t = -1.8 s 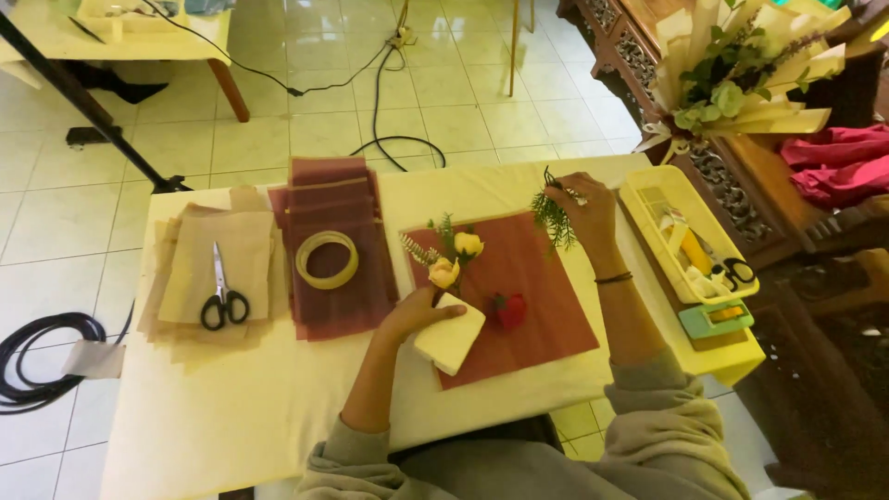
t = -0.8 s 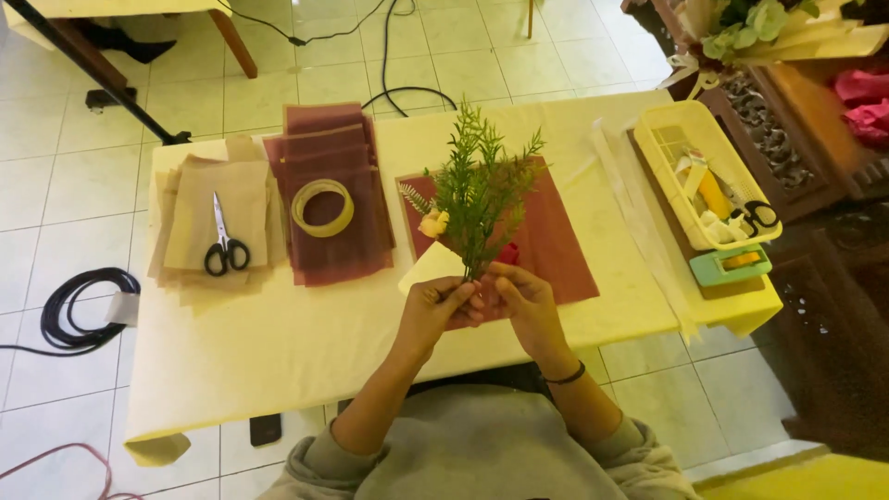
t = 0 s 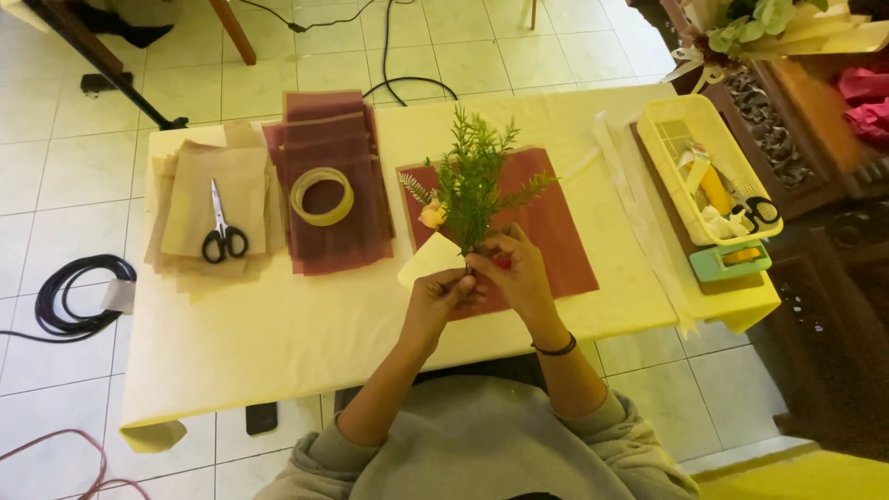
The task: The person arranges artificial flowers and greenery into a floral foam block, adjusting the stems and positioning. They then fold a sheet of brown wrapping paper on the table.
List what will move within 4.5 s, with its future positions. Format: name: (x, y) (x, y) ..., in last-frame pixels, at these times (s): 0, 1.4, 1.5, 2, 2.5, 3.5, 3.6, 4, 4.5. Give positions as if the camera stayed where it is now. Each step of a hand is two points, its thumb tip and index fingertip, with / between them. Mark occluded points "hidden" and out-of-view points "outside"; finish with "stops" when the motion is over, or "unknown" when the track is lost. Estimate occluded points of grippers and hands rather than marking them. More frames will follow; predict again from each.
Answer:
white foam block with yellow and red roses: (432, 258) (432, 258) (432, 258) (432, 258) (446, 270) (450, 277) (450, 274) (455, 273) (456, 269)
bushy green artificial sprig: (475, 187) (536, 199) (532, 204) (549, 198) (696, 222) (536, 218) (525, 219) (532, 226) (518, 222)
left hand: (473, 278)/(480, 276) (465, 266)/(473, 251) (470, 270)/(473, 259) (476, 261)/(453, 241) (460, 282)/(417, 233) (467, 294)/(431, 260) (466, 295)/(434, 264) (467, 295)/(445, 274) (464, 295)/(443, 275)
right hand: (466, 261)/(482, 256) (475, 262)/(485, 272) (471, 262)/(485, 277) (487, 253)/(495, 263) (585, 238)/(586, 240) (474, 259)/(487, 276) (481, 262)/(486, 266) (469, 259)/(488, 263) (455, 258)/(469, 262)

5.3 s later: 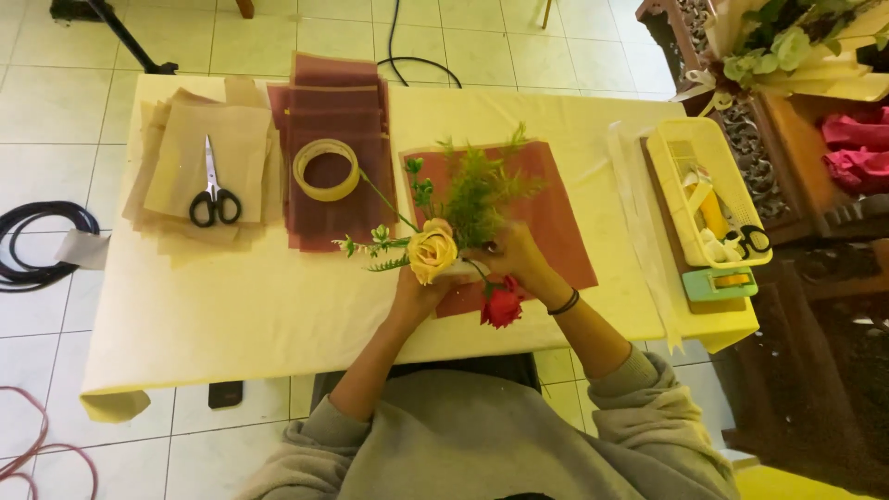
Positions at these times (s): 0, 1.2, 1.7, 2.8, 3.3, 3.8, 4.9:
white foam block with yellow and red roses: (461, 267) (457, 272) (472, 273) stops
bushy green artificial sprig: (476, 194) (500, 208) (506, 220) (491, 215) (493, 219) (483, 214) (474, 219)
left hand: (458, 279)/(444, 254) (474, 236)/(476, 140) (457, 266)/(460, 258) (461, 261)/(448, 251) (461, 262)/(447, 255) (460, 263)/(446, 255) (452, 270)/(442, 275)
right hand: (462, 236)/(466, 235) (464, 250)/(471, 232) (475, 260)/(482, 236) (484, 254)/(497, 264) (482, 259)/(479, 236) (493, 237)/(498, 253) (488, 241)/(478, 227)

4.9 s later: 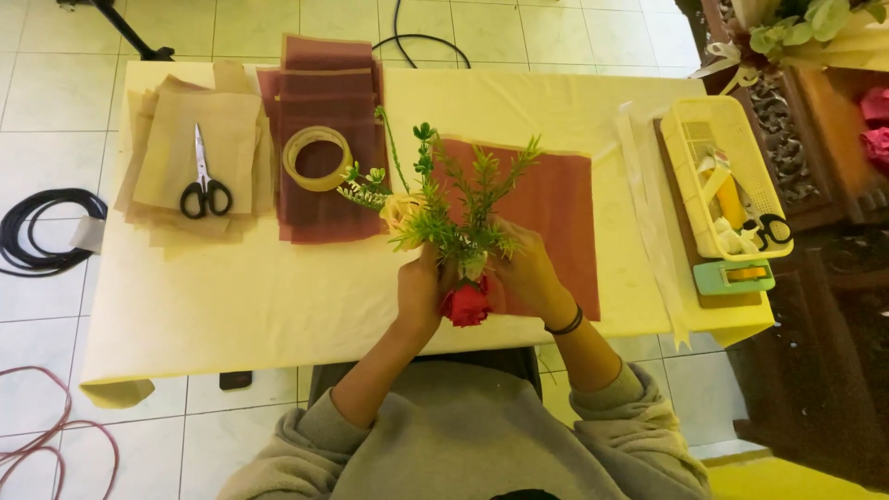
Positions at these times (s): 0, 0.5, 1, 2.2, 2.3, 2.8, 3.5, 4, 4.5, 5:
white foam block with yellow and red roses: (468, 264) (469, 269) (462, 267) (462, 265) (466, 272) (459, 280) (455, 281) (458, 294) (454, 284) (453, 289)
bushy green artificial sprig: (469, 208) (473, 215) (466, 222) (480, 155) (484, 156) (462, 172) (467, 177) (485, 202) (473, 189) (460, 181)
left hand: (449, 261)/(437, 266) (452, 259)/(440, 261) (451, 275)/(435, 285) (425, 257)/(396, 233) (443, 267)/(404, 222) (468, 278)/(453, 243) (459, 282)/(442, 239) (464, 300)/(444, 235) (460, 294)/(439, 235) (453, 295)/(432, 235)
right hand: (481, 232)/(471, 218) (471, 250)/(472, 235) (478, 242)/(469, 239) (487, 262)/(494, 225) (489, 268)/(494, 226) (492, 271)/(507, 239) (478, 268)/(479, 253) (508, 258)/(562, 165) (502, 247)/(506, 189) (566, 175)/(578, 139)

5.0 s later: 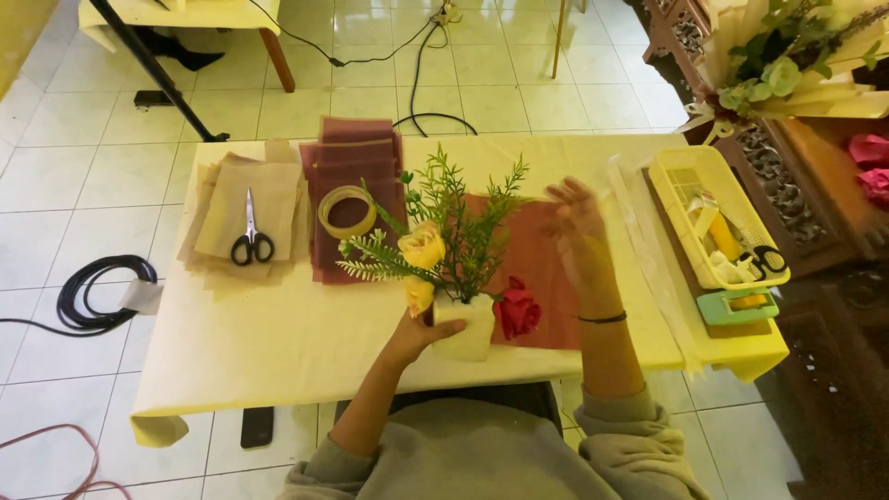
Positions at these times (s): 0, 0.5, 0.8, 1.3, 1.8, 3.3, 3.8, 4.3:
white foam block with yellow and red roses: (463, 324) (468, 324) (471, 329) (465, 332) (466, 329) (445, 287) (337, 291) (336, 288)
bushy green artificial sprig: (465, 225) (481, 231) (482, 227) (472, 236) (485, 230) (441, 190) (320, 214) (313, 216)
reddish-brown wrapping paper sheet: (528, 264) (528, 264) (528, 264) (528, 264) (528, 264) (528, 264) (511, 267) (509, 277)
left hand: (463, 328)/(442, 275) (472, 329)/(443, 276) (468, 329)/(445, 282) (470, 332)/(450, 277) (476, 331)/(451, 271) (444, 279)/(408, 243) (338, 277)/(304, 273) (314, 289)/(317, 286)
right hand: (553, 210)/(561, 181) (500, 256)/(501, 251) (571, 232)/(572, 212) (494, 243)/(506, 202) (501, 288)/(505, 288) unknown

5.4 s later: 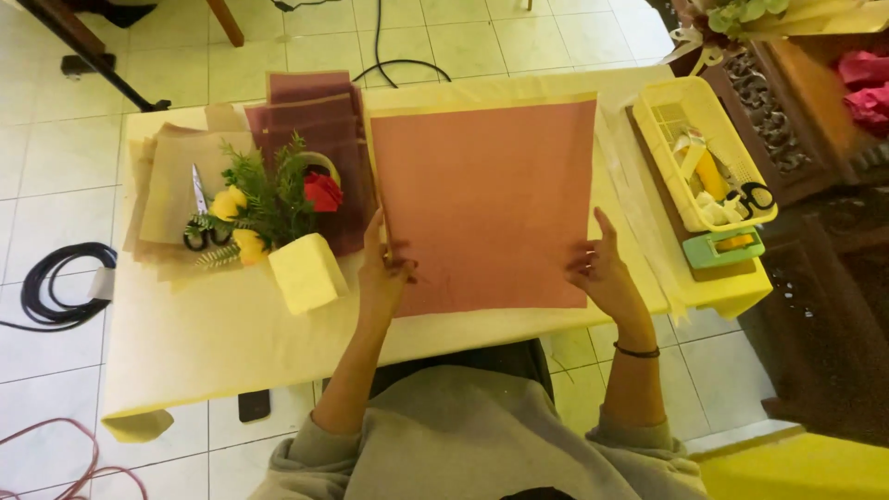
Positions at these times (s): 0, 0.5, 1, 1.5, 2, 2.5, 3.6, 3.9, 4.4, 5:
reddish-brown wrapping paper sheet: (485, 206) (489, 211) (498, 207) (484, 176) (480, 169) (471, 191) (529, 219) (511, 193) (559, 145) (480, 218)
left hand: (408, 267)/(374, 213) (437, 248)/(421, 205) (421, 239)/(423, 210) (431, 213)/(412, 187) (430, 201)/(414, 181) (427, 258)/(423, 220) (430, 216)/(423, 217) (404, 200)/(402, 203) (473, 255)/(449, 205) (426, 265)/(394, 237)
right hand: (571, 278)/(604, 212) (367, 387)/(368, 379) (508, 368)/(499, 345) (391, 335)/(408, 282) (400, 388)/(407, 345) (439, 298)/(455, 240) (636, 200)/(622, 203) (600, 222)/(586, 193) (558, 236)/(542, 209) (541, 292)/(573, 271)

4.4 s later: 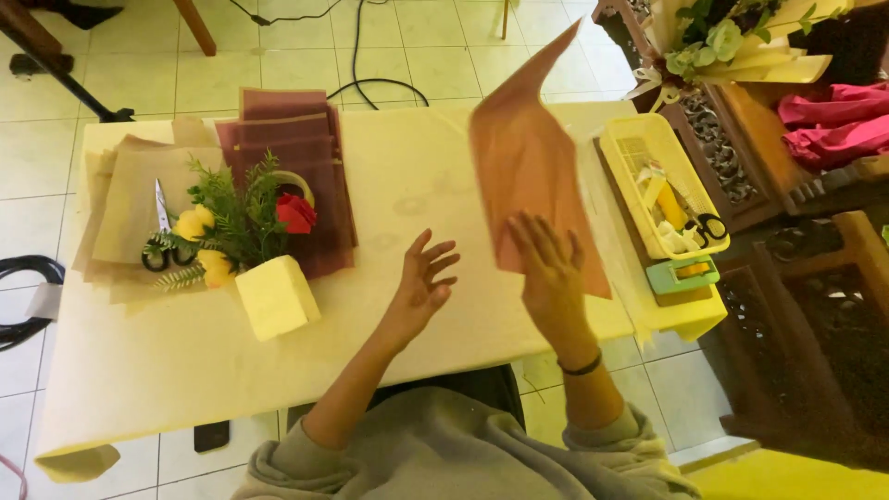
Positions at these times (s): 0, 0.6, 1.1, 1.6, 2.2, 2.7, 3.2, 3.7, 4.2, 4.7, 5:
reddish-brown wrapping paper sheet: (532, 181) (455, 247) (454, 249) (461, 243) (442, 236) (446, 237) (449, 237) (440, 232) (456, 229) (438, 234) (433, 217)
left hand: (449, 285)/(426, 234) (401, 291)/(369, 263) (398, 300)/(379, 264) (451, 326)/(436, 277) (444, 320)/(429, 273) (444, 324)/(437, 276) (445, 325)/(437, 281) (403, 314)/(397, 271) (401, 319)/(383, 271) (409, 309)/(350, 280) (436, 308)/(423, 268)
right hand: (531, 266)/(516, 240) (514, 318)/(545, 297) (516, 322)/(540, 297) (488, 309)/(516, 276) (447, 346)/(477, 284) (457, 336)/(467, 298) (469, 333)/(478, 335) (492, 314)/(508, 287) (526, 294)/(535, 274) (495, 294)/(506, 267) (449, 306)/(455, 273)

